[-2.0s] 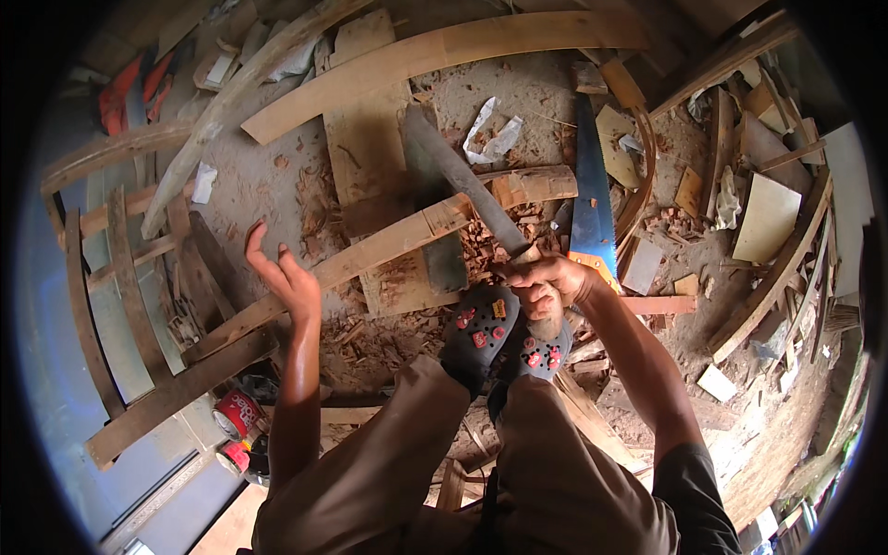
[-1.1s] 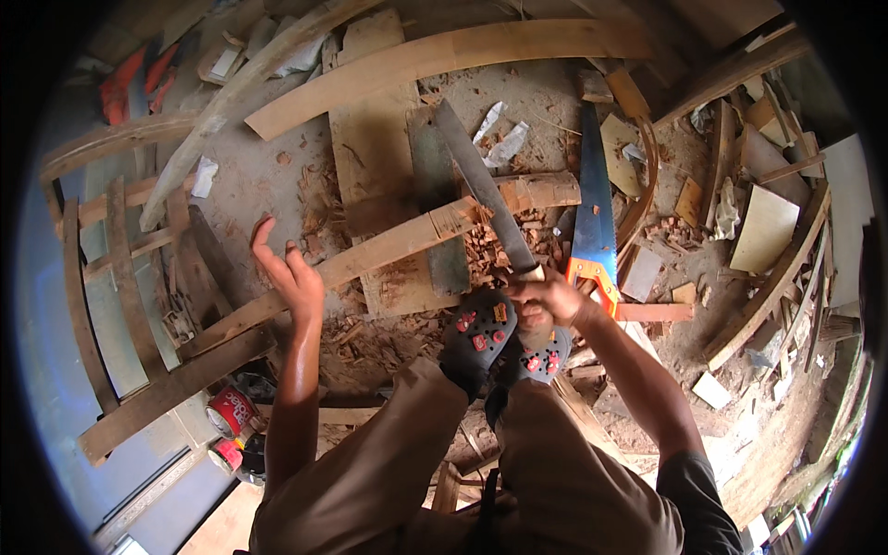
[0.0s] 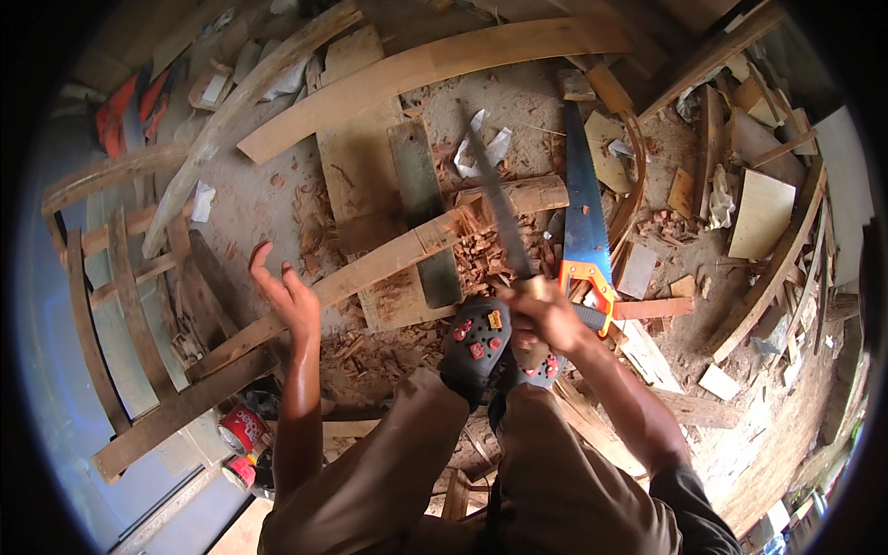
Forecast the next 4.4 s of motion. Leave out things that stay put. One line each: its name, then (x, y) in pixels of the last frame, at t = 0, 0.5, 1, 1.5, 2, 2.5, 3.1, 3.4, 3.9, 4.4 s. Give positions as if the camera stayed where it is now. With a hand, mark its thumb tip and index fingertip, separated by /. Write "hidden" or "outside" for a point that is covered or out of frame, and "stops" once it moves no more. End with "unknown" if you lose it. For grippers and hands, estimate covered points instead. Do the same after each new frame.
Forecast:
machete with wooden handle: (505, 222) (475, 236) (479, 230) (556, 238) (541, 241) (455, 228) (387, 267) (418, 232) (408, 268) (456, 227)
left hand: (284, 267)/(269, 246) (269, 272)/(260, 252) (283, 260)/(273, 241) (467, 246)/(464, 205) (461, 237)/(450, 199) (371, 231)/(366, 244) (369, 240)/(365, 248) (365, 244)/(364, 249) (359, 240)/(361, 252) (290, 254)/(310, 261)
right hand: (508, 295)/(523, 303) (484, 316)/(477, 317) (508, 308)/(519, 303) (533, 312)/(540, 324) (523, 315)/(528, 325) (496, 303)/(520, 277) (473, 305)/(492, 279) (487, 286)/(504, 269) (473, 296)/(497, 274) (505, 274)/(534, 264)

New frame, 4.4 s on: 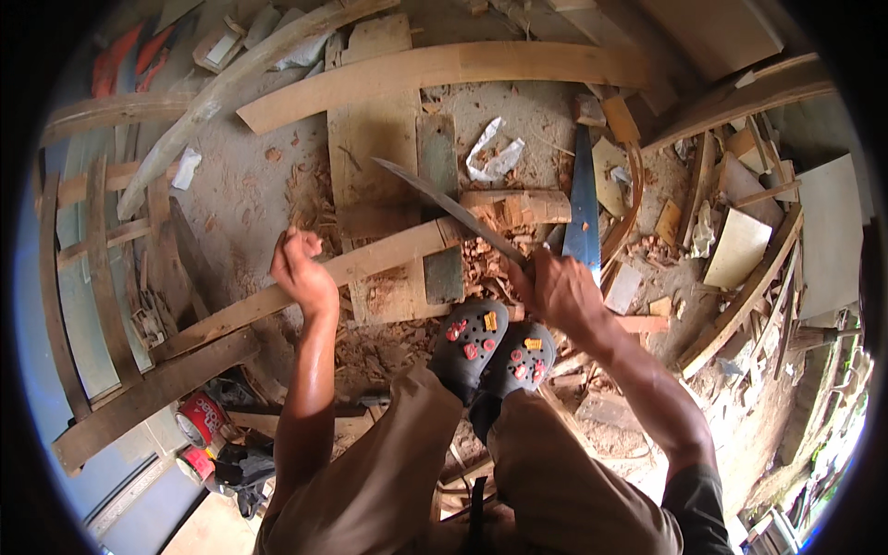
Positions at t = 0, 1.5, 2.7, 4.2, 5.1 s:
machete with wooden handle: (472, 222) (511, 224) (515, 236) (494, 214) (479, 208)
left hand: (291, 229)/(312, 240) (275, 234)/(284, 218) (466, 204)/(458, 181) (319, 243)/(312, 253) (319, 243)/(313, 254)
right hand: (515, 271)/(542, 265) (536, 251)/(550, 268) (540, 275)/(509, 305) (513, 244)/(517, 282) (503, 260)/(502, 253)

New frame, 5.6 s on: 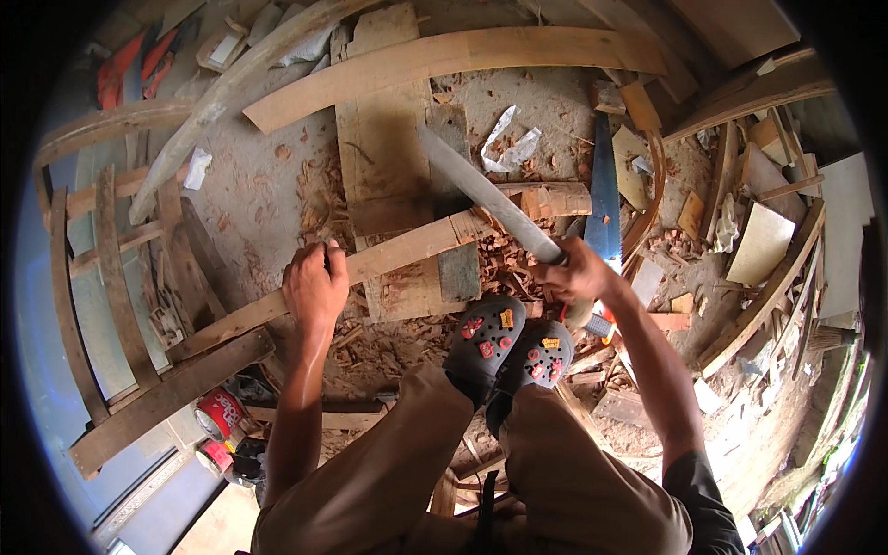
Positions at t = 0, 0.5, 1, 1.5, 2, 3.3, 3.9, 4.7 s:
machete with wooden handle: (506, 211) (572, 239) (562, 233) (546, 250) (550, 247) (479, 216) (443, 211) (584, 246)
wooden chair frame with long curved legs: (258, 311) (277, 301) (277, 301) (277, 301) (277, 301) (265, 307) (272, 304) (273, 307)
left hand: (331, 244)/(327, 255) (505, 228)/(499, 204) (495, 237)/(493, 211) (497, 228)/(488, 223) (472, 196)/(464, 191) (405, 208)/(387, 235) (402, 206)/(385, 230) (480, 249)/(475, 241)
right hand: (530, 273)/(541, 280) (552, 302)/(554, 309) (556, 301)/(556, 314) (545, 319)/(552, 328) (554, 313)/(558, 313) (523, 282)/(522, 255) (515, 280)/(518, 251) (567, 303)/(564, 297)

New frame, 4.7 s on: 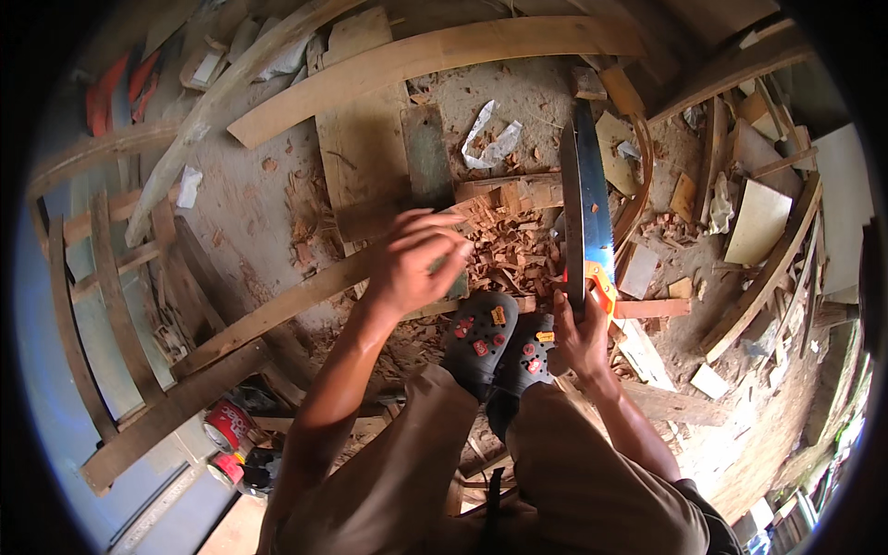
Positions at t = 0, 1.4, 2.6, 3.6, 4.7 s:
machete with wooden handle: (573, 236) (576, 247) (493, 227) (599, 193) (593, 190)
hand saw with orange handle: (595, 219) (595, 219) (595, 219) (595, 219) (597, 261)
wooden chair frame with long curved legs: (264, 318) (261, 322) (260, 321) (253, 321) (238, 358)
left hand: (464, 246)/(458, 239) (423, 247)/(389, 190) (383, 211)/(370, 245) (380, 217)/(371, 241) (380, 266)/(377, 245)
right hand: (560, 296)/(556, 289) (555, 300)/(570, 280) (527, 245)/(505, 275) (593, 237)/(614, 225) (566, 335)/(585, 316)

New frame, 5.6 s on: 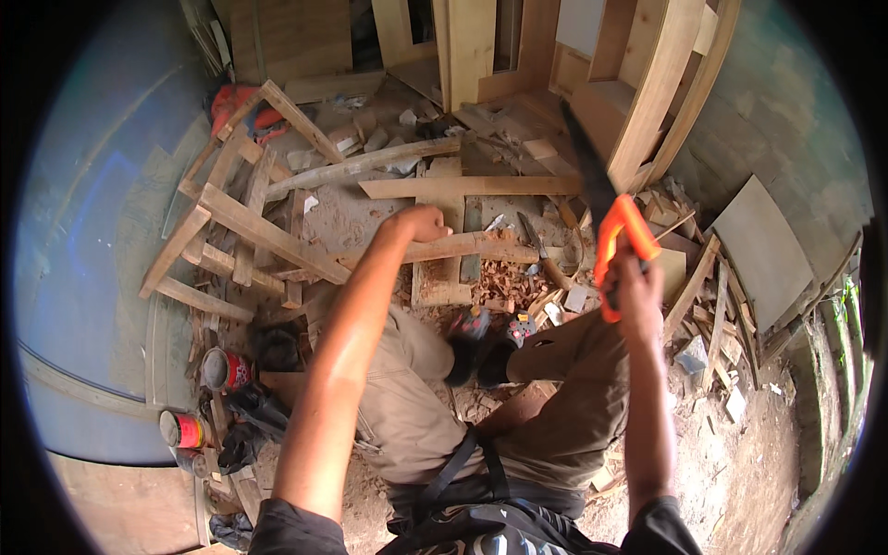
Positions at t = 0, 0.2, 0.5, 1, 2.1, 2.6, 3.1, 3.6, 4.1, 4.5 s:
hand saw with orange handle: (605, 197) (542, 268) (526, 287) (513, 280) (497, 291) (485, 260) (492, 281) (492, 284) (497, 297) (496, 290)
left hand: (452, 234)/(441, 230) (466, 251)/(453, 248) (474, 239)/(461, 237) (464, 264)/(445, 240) (454, 233)/(442, 246) stops
right hand: (628, 248)/(619, 258) (554, 301)/(547, 307) (530, 327)/(529, 326) (520, 328)/(521, 329) (505, 333)/(508, 341) (485, 303)/(490, 309) (501, 332)/(503, 338) (500, 333)/(505, 330) (504, 342)/(509, 330) (504, 331)/(504, 324)

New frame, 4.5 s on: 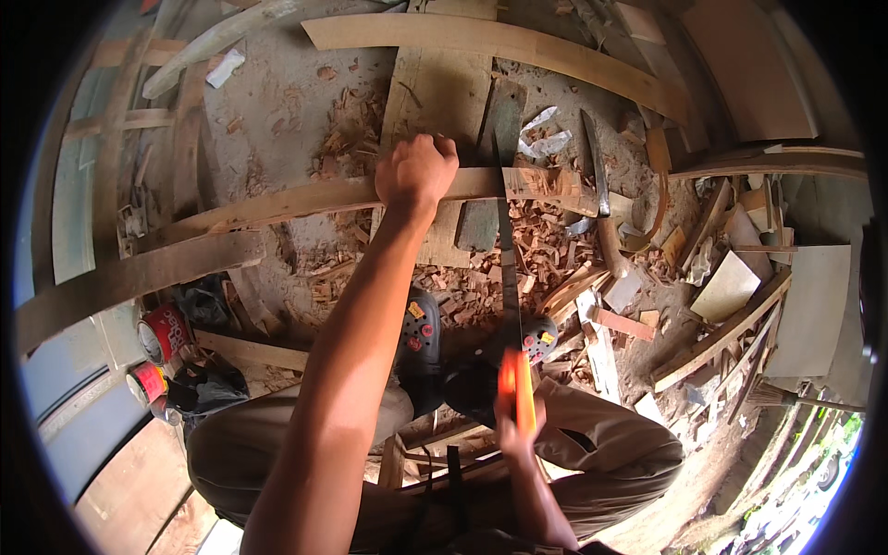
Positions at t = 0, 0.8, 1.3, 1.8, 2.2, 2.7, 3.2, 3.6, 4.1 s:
hand saw with orange handle: (511, 298) (507, 219) (512, 303) (517, 312) (512, 320) (516, 327) (517, 252) (529, 215) (517, 232)
wooden chair frame with long curved legs: (264, 210) (263, 207) (259, 209) (252, 215) (267, 212) (271, 207) (291, 188) (303, 168) (276, 188)
left hand: (440, 138)/(423, 153) (447, 143)/(431, 156) (438, 142)/(423, 152) (442, 148)/(424, 157) (446, 144)/(429, 153) (438, 138)/(422, 149) (449, 119)/(422, 126) (456, 95)/(431, 107) (481, 156)/(429, 159)
right hand: (504, 371)/(507, 355) (503, 300)/(508, 310) (507, 378)/(516, 355) (511, 399)/(512, 381) (504, 396)/(506, 387) (503, 403)/(515, 377) (515, 340)/(515, 342) (521, 303)/(521, 306) (503, 322)/(506, 330)

